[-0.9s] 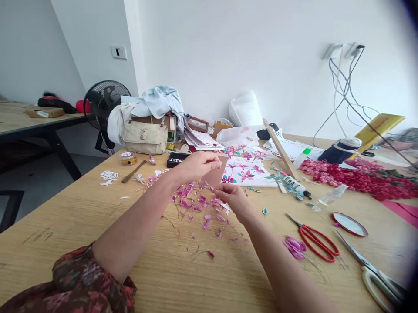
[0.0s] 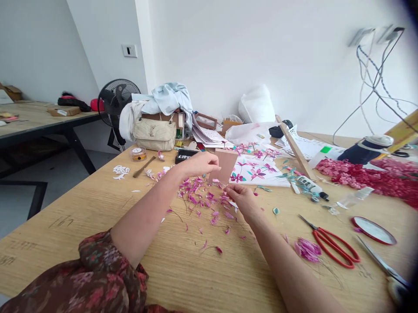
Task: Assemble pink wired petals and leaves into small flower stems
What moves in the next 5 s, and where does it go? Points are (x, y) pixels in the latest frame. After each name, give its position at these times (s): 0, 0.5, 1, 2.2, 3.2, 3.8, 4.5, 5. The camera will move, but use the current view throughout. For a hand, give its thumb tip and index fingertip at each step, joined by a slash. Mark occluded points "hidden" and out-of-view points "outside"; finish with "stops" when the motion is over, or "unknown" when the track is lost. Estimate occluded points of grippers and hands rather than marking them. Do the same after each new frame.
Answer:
small pink wired flower stem: (219, 168) (219, 138) (224, 151) (229, 176) (243, 172) (242, 174) (244, 171) (242, 175)
pink wired petal: hidden hidden (213, 189) (237, 175) (250, 169) (249, 171) (247, 173) (242, 176)
left hand: (219, 169)/(214, 173) (222, 132)/(219, 140) (222, 153)/(222, 160) (225, 179)/(228, 182) (250, 173)/(245, 180) (250, 170)/(240, 180) (241, 157)/(238, 170) (244, 169)/(237, 177)
right hand: (226, 189)/(226, 192) (209, 204)/(206, 205) (213, 190)/(213, 195) (240, 176)/(240, 177) (249, 174)/(248, 172) (244, 177)/(247, 174) (247, 175)/(247, 181) (243, 176)/(245, 183)

